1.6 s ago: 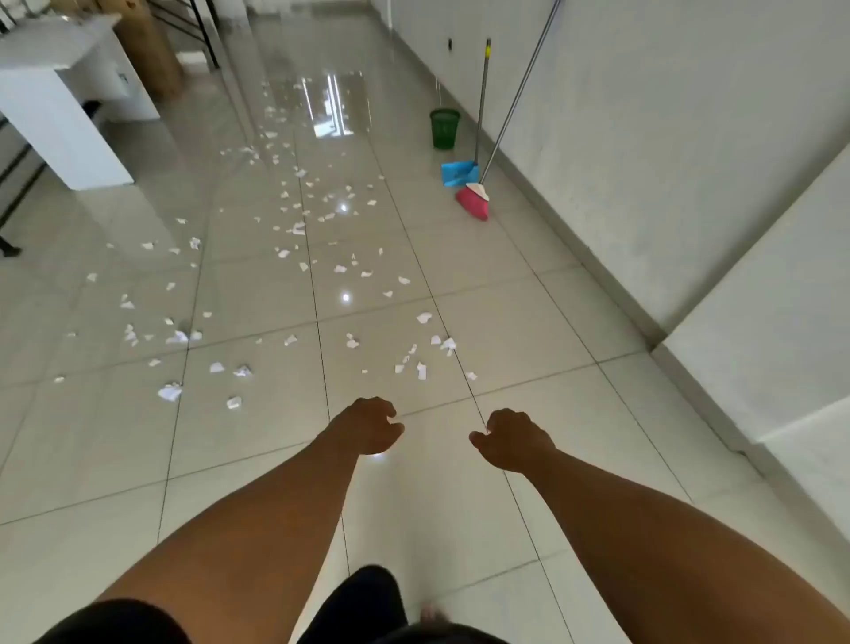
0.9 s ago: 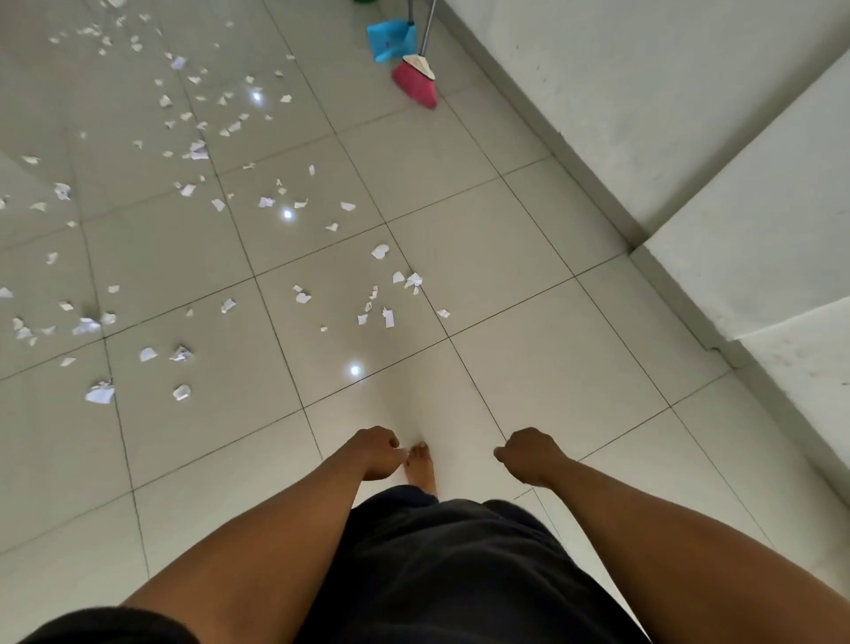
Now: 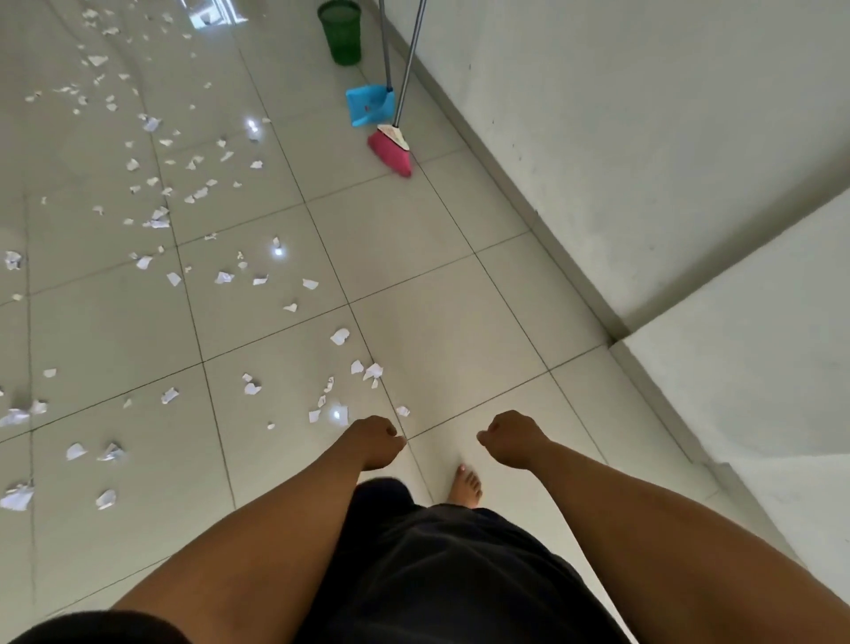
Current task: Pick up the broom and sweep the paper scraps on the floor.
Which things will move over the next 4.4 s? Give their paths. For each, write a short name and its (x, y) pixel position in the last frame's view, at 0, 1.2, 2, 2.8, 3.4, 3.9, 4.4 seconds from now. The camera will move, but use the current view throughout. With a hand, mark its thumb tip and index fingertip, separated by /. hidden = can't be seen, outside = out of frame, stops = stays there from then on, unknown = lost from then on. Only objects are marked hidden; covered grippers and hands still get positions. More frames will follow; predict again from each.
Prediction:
pink broom with gray handle: (404, 90) (404, 90) (404, 90) outside outside outside outside
left hand: (402, 438)/(395, 441) (380, 135)/(372, 146) outside/(379, 8) outside outside outside outside
right hand: (484, 433)/(496, 443) (420, 138)/(430, 150) (409, 23)/(418, 29) outside outside outside outside

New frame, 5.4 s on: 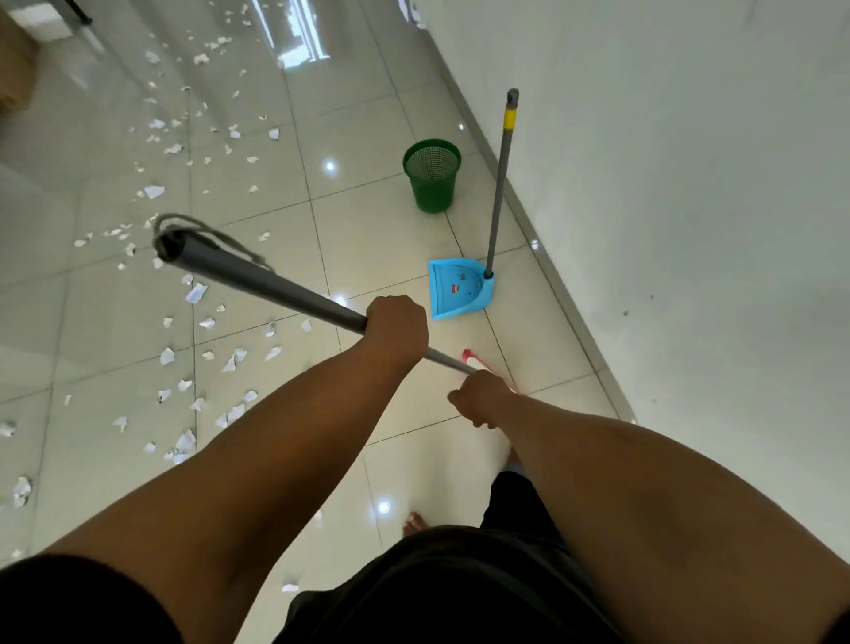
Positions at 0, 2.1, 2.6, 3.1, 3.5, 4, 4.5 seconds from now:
pink broom with gray handle: (441, 357) outside outside outside outside outside outside
left hand: (404, 334)/(402, 325) outside outside outside outside outside outside

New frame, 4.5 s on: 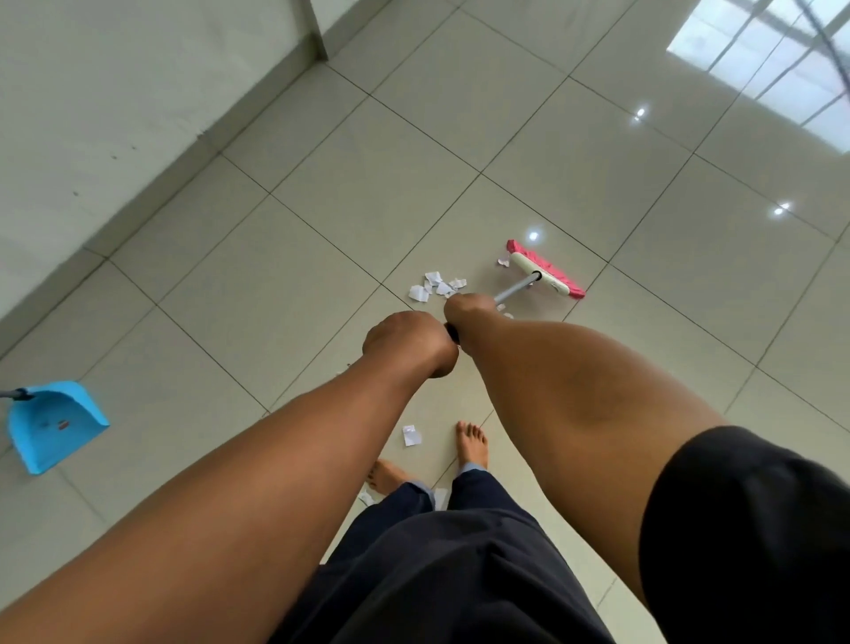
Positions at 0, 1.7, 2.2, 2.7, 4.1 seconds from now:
pink broom with gray handle: (506, 293) (582, 550) (825, 527) (771, 540) outside
left hand: (425, 339)/(423, 350) (450, 604)/(447, 622) (748, 577)/(728, 564) (698, 601)/(665, 557) outside
right hand: (456, 316)/(460, 313) (491, 534)/(492, 532) (719, 505)/(710, 505) (672, 531)/(662, 524) outside

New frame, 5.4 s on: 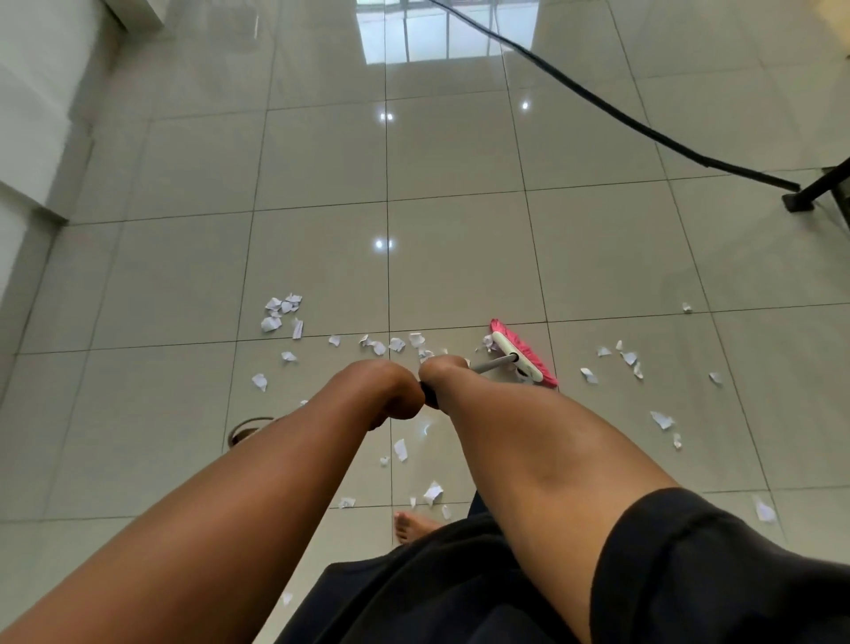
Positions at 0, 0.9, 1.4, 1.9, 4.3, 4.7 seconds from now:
pink broom with gray handle: (483, 367) (749, 338) hidden hidden (741, 328) (622, 459)
left hand: (399, 397)/(386, 406) (692, 350)/(671, 360) unknown
right hand: (428, 378)/(435, 377) (669, 342)/(668, 346) unknown

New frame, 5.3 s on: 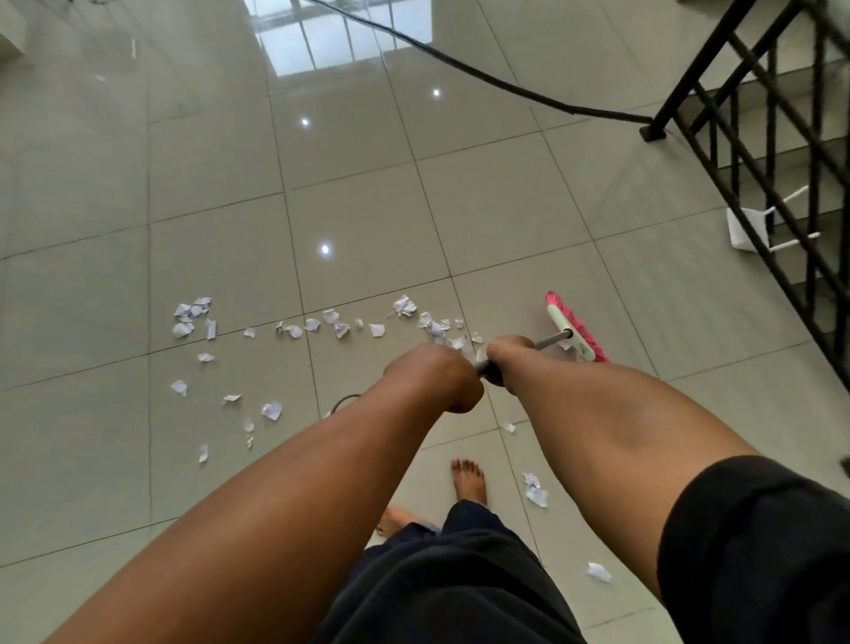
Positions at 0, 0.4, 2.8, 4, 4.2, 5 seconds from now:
pink broom with gray handle: (542, 344) (582, 354) (197, 489) (190, 323) (162, 333) (42, 580)
left hand: (451, 383)/(445, 386) (495, 388)/(490, 391) (19, 629)/(71, 593) (63, 396)/(67, 412) (30, 412)/(40, 425) outside
right hand: (494, 353)/(496, 358) (524, 369)/(526, 371) (189, 516)/(197, 511) (185, 377)/(197, 369) (165, 391)/(174, 385) (62, 615)/(81, 594)

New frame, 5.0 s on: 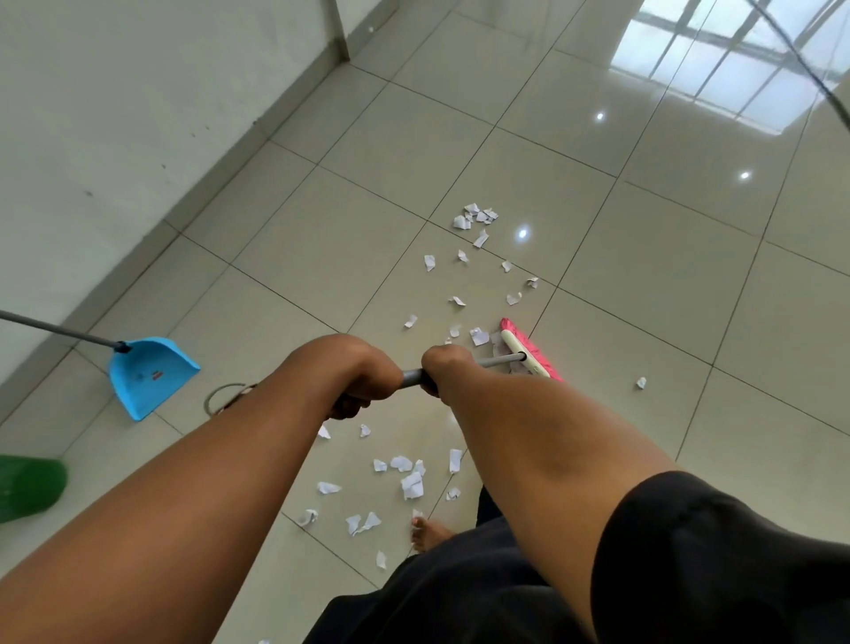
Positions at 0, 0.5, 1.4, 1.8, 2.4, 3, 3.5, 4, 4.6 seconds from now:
pink broom with gray handle: (490, 361) (545, 259) (492, 232) (436, 337) (498, 270) (532, 113) (482, 108) (418, 231) (440, 263)
white paper scraps: (473, 218) (473, 218) (473, 218) (473, 218) (473, 218) (473, 218) (485, 117) (425, 223) (418, 271)
left hand: (389, 384)/(361, 406) (467, 284)/(454, 297) (420, 252)/(416, 264) (359, 375)/(326, 403) (423, 291)/(396, 310) (484, 111)/(467, 139) (434, 134)/(426, 152) (345, 280)/(336, 299) (358, 325)/(345, 349)
right hand: (427, 381)/(435, 377) (490, 297)/(492, 297) (448, 284)/(453, 280) (390, 374)/(400, 371) (443, 309)/(450, 307) (486, 154)/(482, 157) (455, 171)/(461, 162) (390, 290)/(395, 287) (409, 318)/(413, 315)

